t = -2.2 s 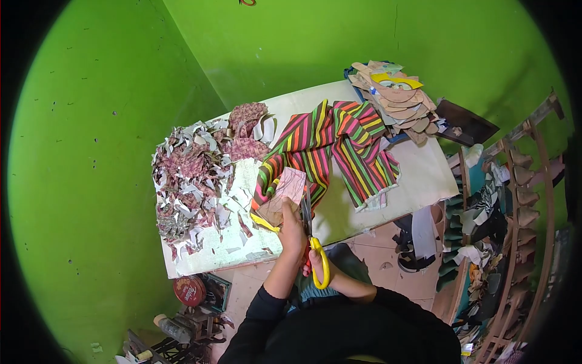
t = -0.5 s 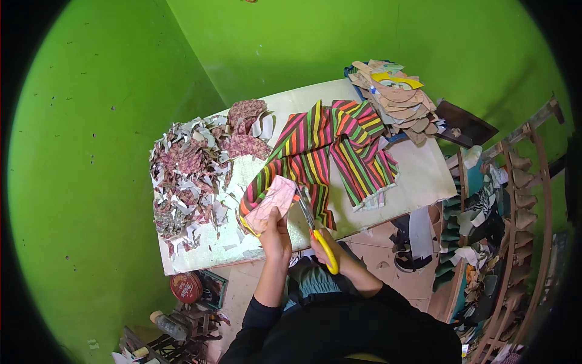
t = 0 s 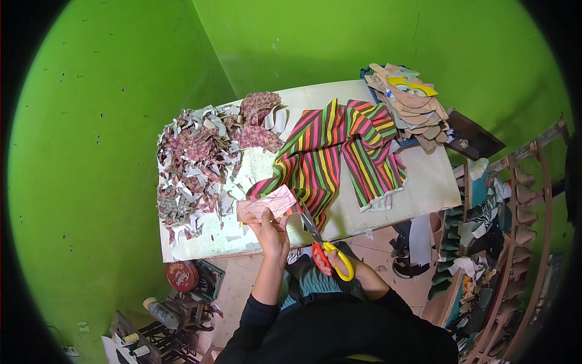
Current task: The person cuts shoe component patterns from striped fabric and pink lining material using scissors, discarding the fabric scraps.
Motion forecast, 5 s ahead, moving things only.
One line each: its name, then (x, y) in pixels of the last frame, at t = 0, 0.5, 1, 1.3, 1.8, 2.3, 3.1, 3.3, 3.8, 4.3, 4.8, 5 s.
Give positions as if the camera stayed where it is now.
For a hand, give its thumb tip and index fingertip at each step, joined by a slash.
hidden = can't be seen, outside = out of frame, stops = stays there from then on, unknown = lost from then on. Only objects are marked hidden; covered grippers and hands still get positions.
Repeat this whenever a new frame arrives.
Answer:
yellow and orange handled scissors: (321, 243) (318, 243) (330, 241) (331, 244) (321, 242) (320, 239) (324, 241) (324, 241) (328, 237) (338, 231) (348, 217) (350, 212)
pink paper pattern piece: (266, 205) (272, 208) (281, 207) (276, 202) (276, 200) (275, 206) (276, 211) (275, 211) (276, 212) (278, 212) (282, 201) (280, 203)
left hand: (270, 209)/(253, 203) (278, 211)/(277, 207) (285, 209)/(287, 206) (282, 203)/(280, 197) (282, 203)/(274, 194) (279, 209)/(275, 200) (281, 214)/(278, 205) (280, 214)/(277, 205) (282, 212)/(278, 212) (283, 215)/(279, 204) (288, 202)/(284, 192) (285, 206)/(281, 197)
right hand: (331, 250)/(317, 256) (326, 251)/(314, 256) (337, 251)/(326, 252) (342, 259)/(327, 256) (325, 252)/(316, 252) (327, 240)/(317, 252) (325, 245)/(323, 251) (326, 243)/(326, 256) (333, 237)/(332, 255) (342, 232)/(340, 243) (354, 213)/(353, 227) (356, 204)/(356, 222)

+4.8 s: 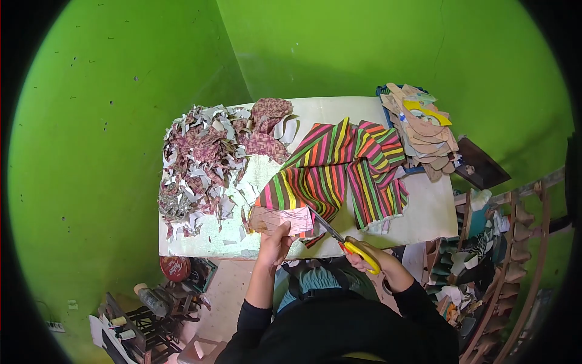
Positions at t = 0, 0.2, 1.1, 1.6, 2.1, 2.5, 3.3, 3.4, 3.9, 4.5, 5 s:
yellow and orange handled scissors: (344, 242) (346, 239) (333, 236) (331, 237) (334, 235) (337, 233) (337, 238) stops
pink paper pattern piece: (282, 220) (279, 221) (265, 226) (264, 229) (265, 232) (266, 235) (269, 234) stops
left hand: (287, 223)/(284, 212) (284, 226)/(281, 215) (270, 230)/(267, 220) (269, 233)/(266, 221) (269, 234)/(266, 223) (270, 238)/(266, 223) (273, 238)/(268, 223) (272, 239)/(268, 224) (274, 245)/(270, 228) (275, 244)/(268, 224) (273, 241)/(265, 223)
right hand: (349, 239)/(347, 253) (353, 231)/(350, 249) (340, 237)/(348, 249) (345, 228)/(347, 251) (348, 245)/(353, 247) (356, 242)/(352, 245) (355, 247)/(344, 253) (356, 251)/(347, 253) (342, 233)/(351, 246) (355, 250)/(350, 253) (341, 232)/(355, 247)

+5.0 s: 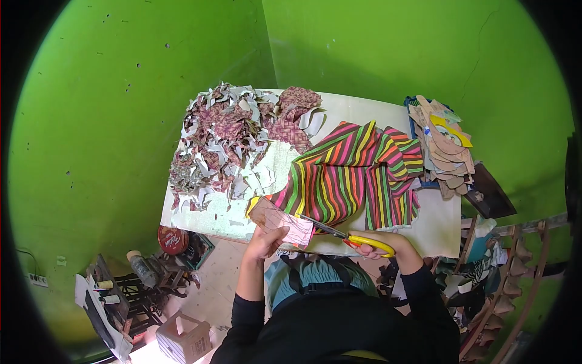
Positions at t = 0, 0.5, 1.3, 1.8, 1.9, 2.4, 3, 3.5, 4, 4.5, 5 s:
yellow and orange handled scissors: (348, 238) (345, 238) (339, 239) (337, 239) (336, 239) (335, 239) (333, 238) (334, 234) (332, 233) stops
pink paper pattern piece: (283, 224) (287, 227) (287, 230) (290, 230) (292, 230) (294, 232) (292, 230) (294, 220) (292, 222) (295, 223) (297, 223)
left hand: (285, 229)/(280, 209) (289, 234)/(287, 214) (290, 237)/(286, 212) (292, 237)/(290, 214) (294, 237)/(293, 216) (296, 240)/(295, 216) (296, 237)/(297, 217) (292, 217)/(293, 203) (292, 216)/(288, 202) (280, 215)/(287, 205) (277, 204)/(283, 192)
right hand: (355, 231)/(366, 248) (351, 233)/(353, 249) (346, 243)/(348, 251) (344, 236)/(352, 250) (346, 251)/(351, 256) (341, 235)/(342, 254) (339, 230)/(333, 245) (341, 226)/(344, 249) (338, 227)/(334, 243) (343, 251)/(336, 247) (342, 251)/(332, 247)

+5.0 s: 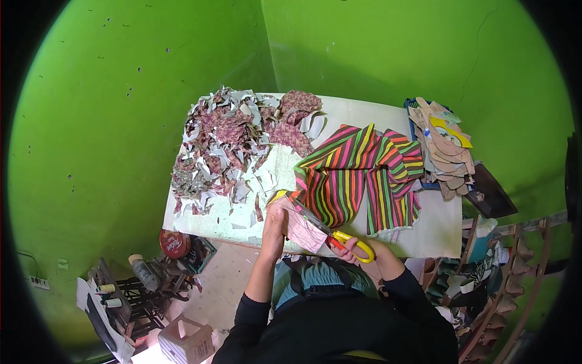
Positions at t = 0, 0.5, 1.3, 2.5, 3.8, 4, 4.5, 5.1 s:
pink paper pattern piece: (299, 226) (297, 225) (295, 220) (295, 217) (297, 222) (297, 222) (298, 228) (290, 235)
left hand: (280, 207)/(286, 195) (284, 206)/(285, 199) (275, 203)/(270, 198) (281, 202)/(286, 197) (281, 208)/(278, 199) (281, 209)/(274, 198) (284, 210)/(273, 193) (284, 213)/(278, 194)
right hand: (344, 253)/(335, 249) (340, 251)/(333, 252) (337, 253)/(335, 250) (336, 241)/(336, 251) (336, 255)/(334, 253) (335, 255)/(332, 253) (338, 255)/(326, 249) (341, 256)/(332, 253)

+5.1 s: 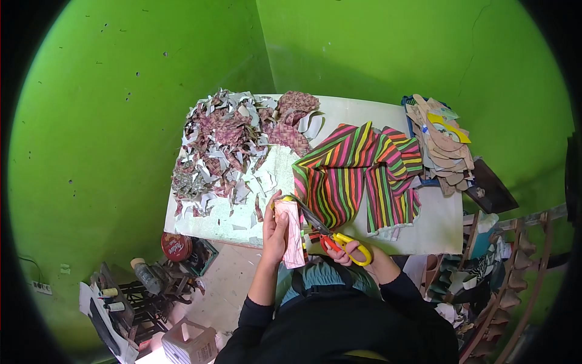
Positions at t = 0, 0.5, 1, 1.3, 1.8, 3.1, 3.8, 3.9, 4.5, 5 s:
yellow and orange handled scissors: (331, 235) (331, 236) (334, 233) (333, 234) (332, 235) (358, 193) (373, 172) (376, 173) (381, 168) (374, 167)
pink paper pattern piece: (290, 234) (289, 236) (290, 238) (292, 239) hidden (299, 209) (306, 194) (306, 192) (304, 195) (299, 191)
left hand: (284, 212)/(277, 193) (287, 215)/(283, 194) (290, 217)/(288, 197) (292, 219)/(289, 199) unknown
right hand: (341, 253)/(333, 251) (343, 256)/(333, 251) (344, 255)/(332, 248) (343, 254)/(335, 250) (339, 233)/(333, 248) (324, 213)/(334, 199) (335, 194)/(352, 181) (337, 194)/(352, 181) (346, 185)/(357, 177) (341, 188)/(353, 180)

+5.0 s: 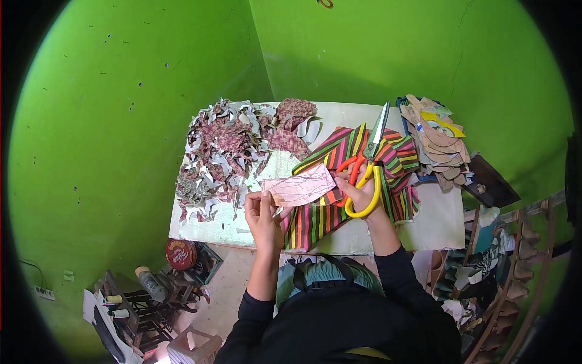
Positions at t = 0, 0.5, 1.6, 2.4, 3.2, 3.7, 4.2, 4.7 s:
yellow and orange handled scissors: (367, 161) (371, 169) (392, 168) (394, 169) (393, 164) (392, 163) (389, 160) (367, 170)
pink paper pattern piece: (298, 187) (312, 196) (325, 193) (325, 193) (325, 195) (323, 196) (322, 205) (318, 224)
left hand: (266, 193)/(267, 197) (285, 203)/(283, 206) (291, 208)/(290, 205) (301, 201)/(299, 196) (296, 203)/(294, 196) (296, 205)/(294, 204) (297, 223)/(294, 203) (324, 219)/(327, 204)
right hand: (337, 183)/(348, 174) (346, 189)/(352, 179) (355, 187)/(370, 177) (360, 188)/(374, 180) (364, 192)/(375, 176) (356, 188)/(372, 172) (356, 187)/(368, 171) (343, 196)/(354, 183)

